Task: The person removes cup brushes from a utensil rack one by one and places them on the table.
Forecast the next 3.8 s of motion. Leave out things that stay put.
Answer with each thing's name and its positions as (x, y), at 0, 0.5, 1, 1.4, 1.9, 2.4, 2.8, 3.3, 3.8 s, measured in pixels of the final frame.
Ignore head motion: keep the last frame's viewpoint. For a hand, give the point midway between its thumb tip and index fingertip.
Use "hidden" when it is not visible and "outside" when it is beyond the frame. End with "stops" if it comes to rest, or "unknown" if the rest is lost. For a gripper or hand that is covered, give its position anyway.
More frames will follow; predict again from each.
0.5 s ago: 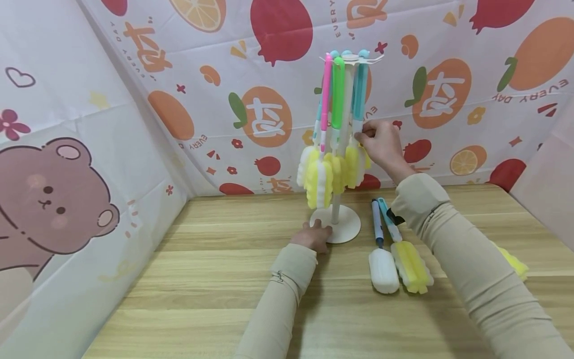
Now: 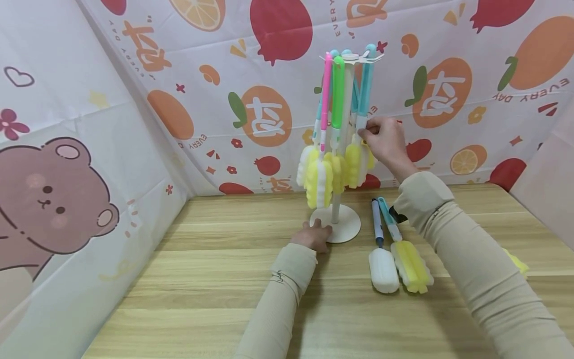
teal-handled yellow sponge brush: (361, 124) (365, 123) (369, 126) (369, 131) (373, 139) (380, 142) (384, 146) (389, 151) (395, 157)
right hand: (347, 128) (351, 131) (355, 133) (356, 139) (359, 145) (366, 148) (371, 151) (376, 157) (382, 160)

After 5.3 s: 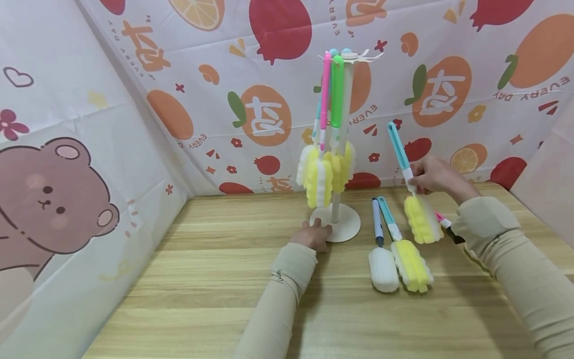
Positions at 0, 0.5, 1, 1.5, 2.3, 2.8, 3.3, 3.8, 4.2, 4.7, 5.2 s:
teal-handled yellow sponge brush: (410, 182) (414, 191) (419, 200) (422, 213) (421, 223) (421, 228) (415, 230) (410, 234) stops
right hand: (396, 184) (400, 194) (403, 200) (406, 212) (406, 221) (406, 224) (401, 229) (395, 232) (394, 235) (396, 232) (397, 218)

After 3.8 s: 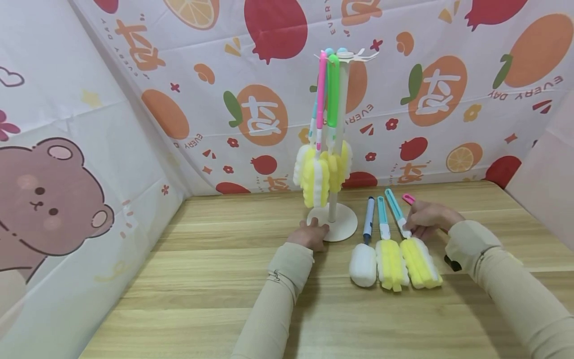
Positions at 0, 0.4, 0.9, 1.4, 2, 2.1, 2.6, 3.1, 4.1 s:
right hand: (392, 232) (391, 234) (393, 231) (393, 217) (383, 203) (383, 202) (378, 185) (376, 176) (366, 158)

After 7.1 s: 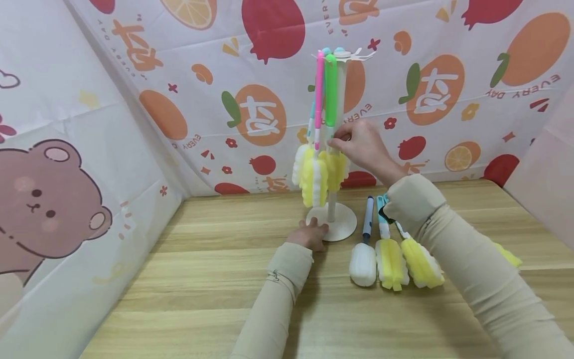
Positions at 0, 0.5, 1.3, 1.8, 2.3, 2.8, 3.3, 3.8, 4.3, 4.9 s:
green-handled yellow sponge brush: (330, 132) (327, 132) (331, 131) (331, 130) (330, 131) (339, 133) (345, 140) (358, 143) (367, 148) (378, 155)
right hand: (316, 138) (313, 137) (317, 136) (317, 135) (315, 136) (326, 139) (332, 145) (344, 149) (356, 156) (364, 161)

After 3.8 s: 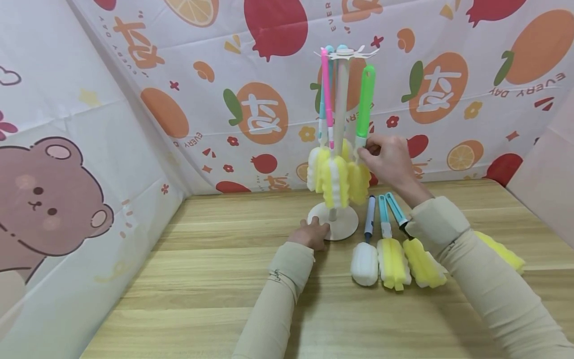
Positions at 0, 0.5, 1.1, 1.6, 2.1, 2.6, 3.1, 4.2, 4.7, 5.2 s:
green-handled yellow sponge brush: (361, 142) (370, 147) (380, 154) (387, 158) (406, 169) (421, 187) (425, 192) (436, 197) hidden hidden
right hand: (346, 147) (358, 154) (367, 160) (373, 162) (394, 172) (411, 191) (414, 195) (429, 201) unknown

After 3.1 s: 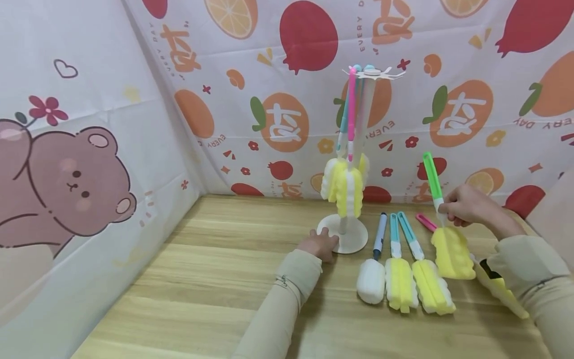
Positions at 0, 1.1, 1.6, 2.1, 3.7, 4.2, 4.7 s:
green-handled yellow sponge brush: (441, 212) (452, 218) hidden hidden (454, 259) stops
right hand: (430, 215) (444, 222) unknown

